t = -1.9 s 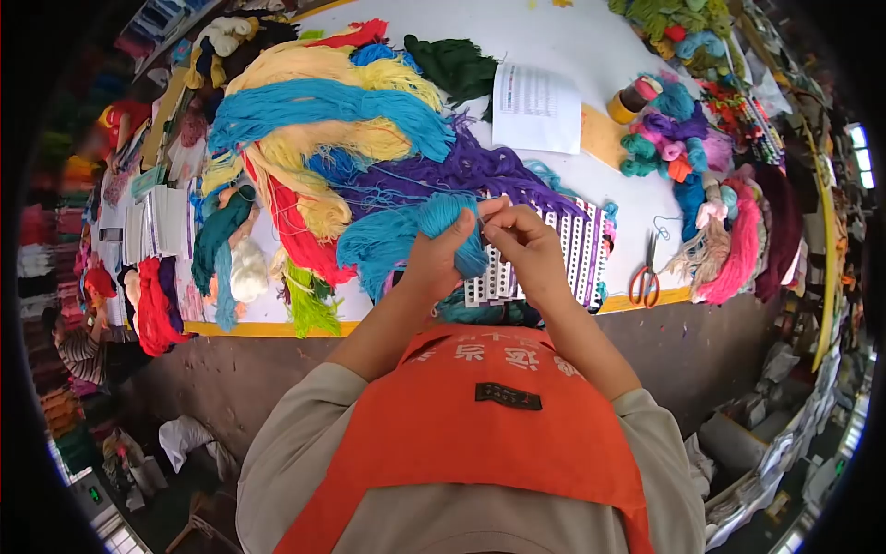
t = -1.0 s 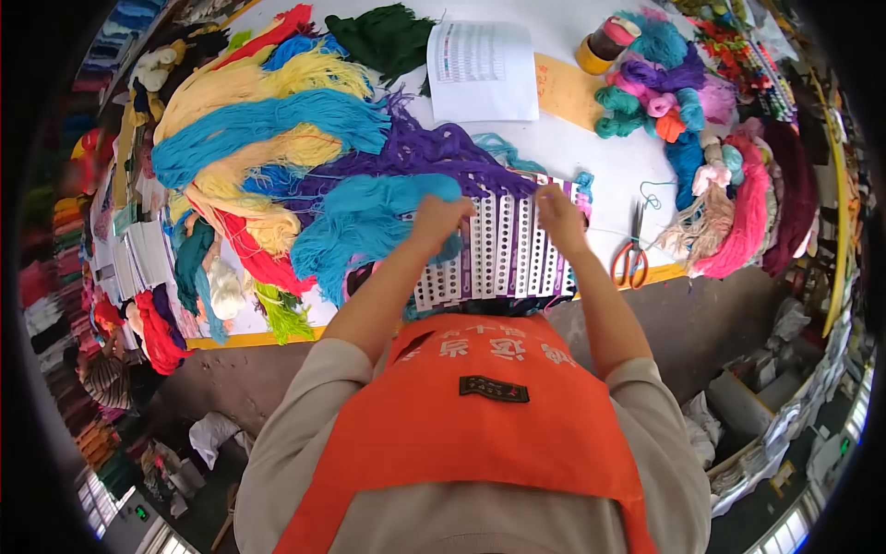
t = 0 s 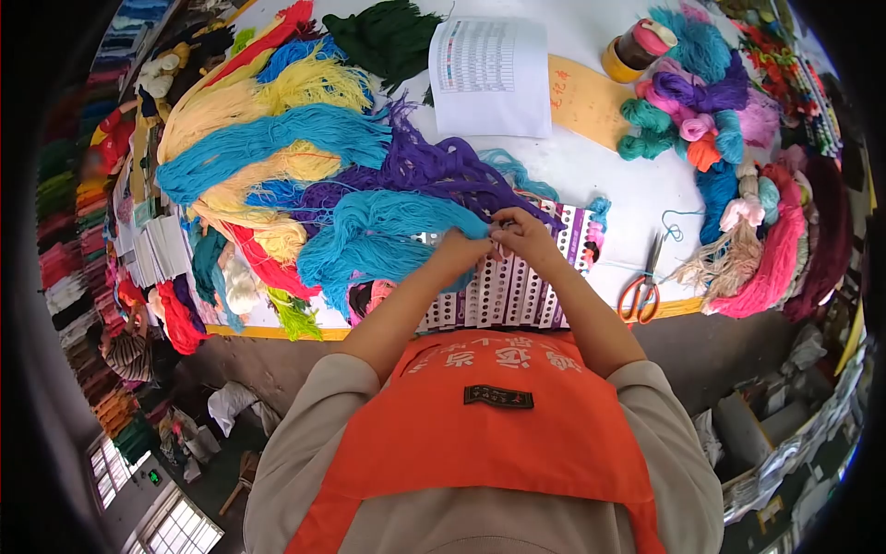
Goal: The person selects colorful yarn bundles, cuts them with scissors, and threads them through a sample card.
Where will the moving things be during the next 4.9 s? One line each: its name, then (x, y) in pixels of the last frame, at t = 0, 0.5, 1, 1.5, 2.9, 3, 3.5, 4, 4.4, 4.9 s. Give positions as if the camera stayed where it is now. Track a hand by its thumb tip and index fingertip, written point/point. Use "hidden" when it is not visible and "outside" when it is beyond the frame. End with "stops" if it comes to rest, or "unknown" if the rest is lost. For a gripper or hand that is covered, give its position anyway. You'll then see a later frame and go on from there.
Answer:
turquoise yarn bundle: (382, 226) (316, 241) (310, 329) (304, 336) (302, 265) (305, 258) (388, 210) (394, 205) (382, 218) (322, 287)
left hand: (495, 241)/(496, 243) (273, 204)/(284, 203) (350, 311)/(402, 280) (355, 320)/(389, 298) (272, 237)/(280, 230) (338, 240)/(347, 237) (507, 229)/(506, 235) (500, 226)/(507, 228) (449, 218)/(448, 222) (359, 261)/(393, 227)
right hand: (497, 235)/(498, 225) (487, 247)/(493, 232) (396, 315)/(396, 305) (384, 331)/(388, 328) (738, 309)/(732, 309) (683, 273)/(680, 265) (521, 228)/(523, 227) (520, 229)/(523, 224) (509, 240)/(518, 230) (464, 261)/(470, 254)

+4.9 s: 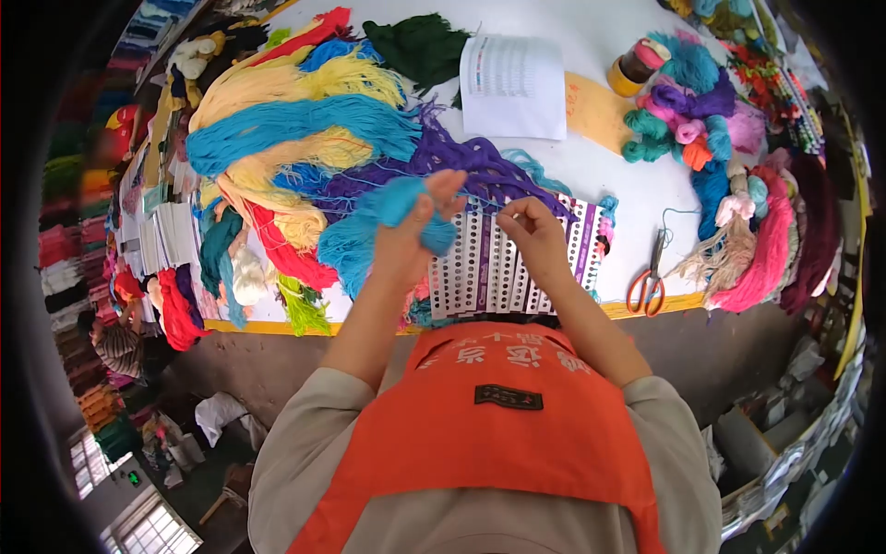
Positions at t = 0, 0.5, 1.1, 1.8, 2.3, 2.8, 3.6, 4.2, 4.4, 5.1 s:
turquoise yarn bundle: (374, 224) (346, 294) (381, 257) (445, 184) (450, 176) (436, 189) (409, 234) (405, 244) (418, 235) (443, 182)
left hand: (420, 195)/(445, 178) (415, 281)/(458, 256) (369, 218)/(398, 214) (548, 219)/(547, 225) (537, 208)/(534, 217) (536, 226)/(531, 226) (487, 211)/(519, 195) (502, 230)/(523, 216) (515, 223)/(531, 218) (550, 220)/(549, 229)
right hand: (499, 225)/(505, 219) (443, 292)/(444, 288) (657, 273)/(641, 270) (562, 219)/(562, 221) (561, 218)/(564, 219) (551, 227)/(556, 219) (507, 233)/(510, 222) (515, 244)/(516, 239) (533, 238)/(531, 232) (604, 223)/(602, 219)

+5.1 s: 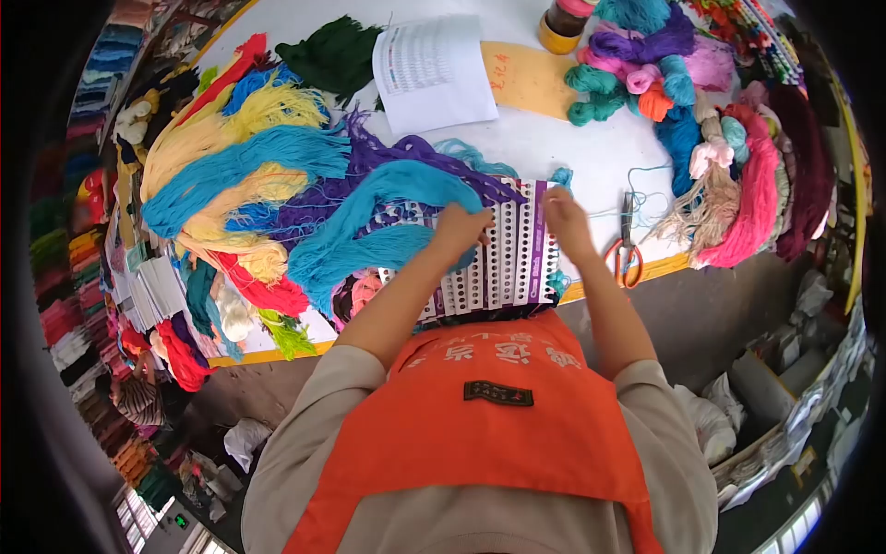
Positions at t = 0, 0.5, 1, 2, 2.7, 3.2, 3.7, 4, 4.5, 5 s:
turquoise yarn bundle: (367, 201) (383, 193) (379, 201) (345, 248) (356, 238) (362, 199) (384, 190) (384, 187) (381, 195) (307, 240)
left hand: (489, 214)/(489, 223) (506, 206)/(504, 211) (510, 215)/(504, 211) (403, 233)/(448, 207) (434, 218)/(464, 210) (455, 203)/(467, 202) (523, 205)/(522, 212) (517, 199)/(517, 205) (519, 216)/(515, 215) (254, 215)/(263, 206)
right hand: (554, 203)/(552, 198) (518, 204)/(524, 200) (512, 213)/(518, 202) (435, 253)/(437, 246) (485, 231)/(481, 227) (642, 210)/(638, 206) (536, 203)/(539, 199) (536, 204)/(538, 203) (530, 218)/(534, 208) (522, 217)/(530, 208)

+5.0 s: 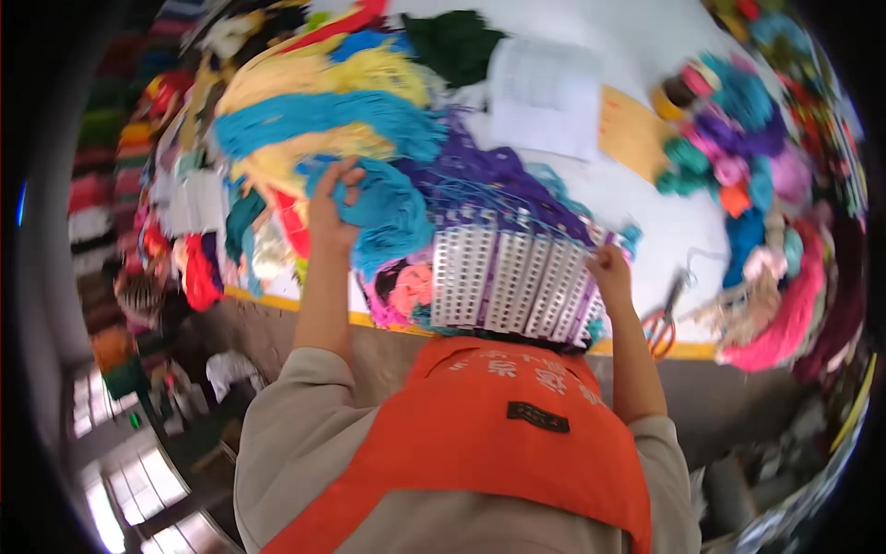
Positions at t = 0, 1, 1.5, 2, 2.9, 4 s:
turquoise yarn bundle: (377, 211) (239, 245) (257, 162) stops
dark teal yarn bundle: (241, 222) (241, 222) (241, 222) (250, 216) (196, 308) (373, 323)
left hand: (339, 169)/(350, 163) (159, 293)/(170, 267) (223, 201)/(226, 196) (261, 206)/(245, 190) (145, 336)/(145, 324) (324, 365)/(301, 331)
right hand: (586, 261)/(596, 256) (256, 194)/(252, 170) (305, 198)/(296, 169) (395, 314)/(402, 295) (385, 347)/(380, 330) (350, 367)/(320, 329)

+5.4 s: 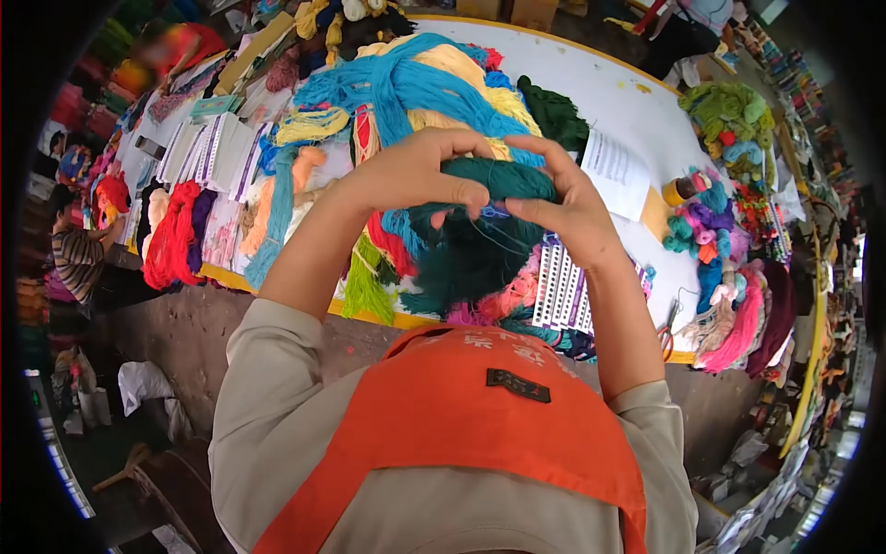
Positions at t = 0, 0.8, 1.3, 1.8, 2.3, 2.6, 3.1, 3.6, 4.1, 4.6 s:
dark teal yarn bundle: (482, 215) (451, 187) (437, 213) (470, 195) (489, 215) (544, 211) (569, 202) (481, 218) (505, 230) (530, 217)
left hand: (492, 197)/(496, 169) (440, 124)/(498, 125) (387, 159)/(474, 139) (473, 183)/(536, 173) (529, 220)/(551, 212) (565, 216)/(581, 212) (566, 193)/(570, 195) (515, 223)/(515, 227) (554, 250)/(550, 257) (569, 241)/(569, 246)
right hand: (512, 209)/(512, 142) (538, 177)/(509, 165) (455, 275)/(445, 254) (514, 219)/(520, 207) (539, 235)/(542, 229) (574, 230)/(579, 225) (641, 217)/(634, 215) (654, 274)/(651, 268) (560, 250)/(563, 248) (564, 250)/(562, 246)

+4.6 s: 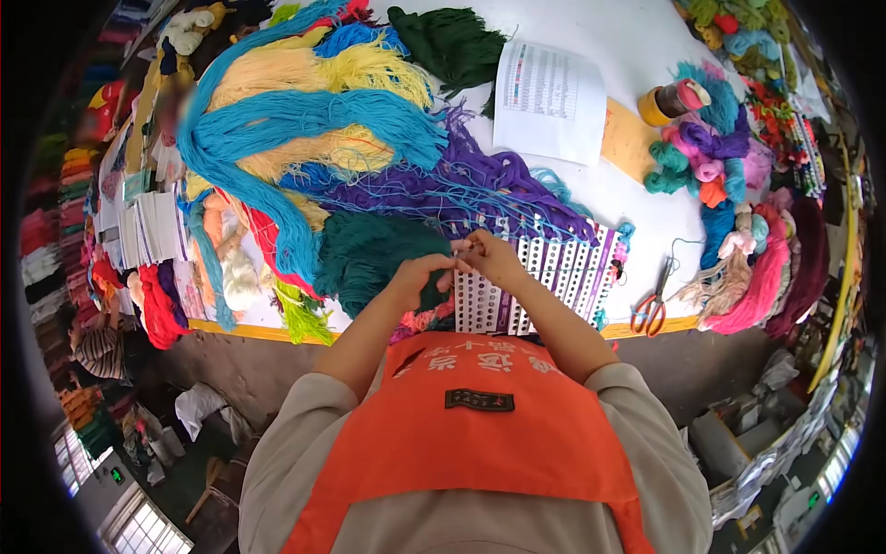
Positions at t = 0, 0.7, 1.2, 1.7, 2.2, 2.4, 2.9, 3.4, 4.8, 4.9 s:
dark teal yarn bundle: (381, 255) (312, 285) (333, 333) (327, 329) (314, 289) (333, 267) (375, 258) (371, 255) (295, 352) (294, 351)
left hand: (456, 259)/(461, 261) (333, 271)/(342, 251) (377, 323)/(392, 311) (401, 326)/(410, 314) (251, 266)/(259, 255) (387, 260)/(395, 257) (467, 252)/(466, 259) (469, 262)/(473, 262) (340, 343)/(351, 327) (339, 343)/(350, 329)
right hand: (467, 254)/(466, 247) (433, 274)/(439, 262) (402, 329)/(402, 325) (426, 322)/(419, 315) (685, 277)/(683, 276) (630, 248)/(628, 239) (477, 244)/(480, 243) (479, 246)/(478, 244) (361, 336)/(364, 339) (361, 339)/(365, 343)

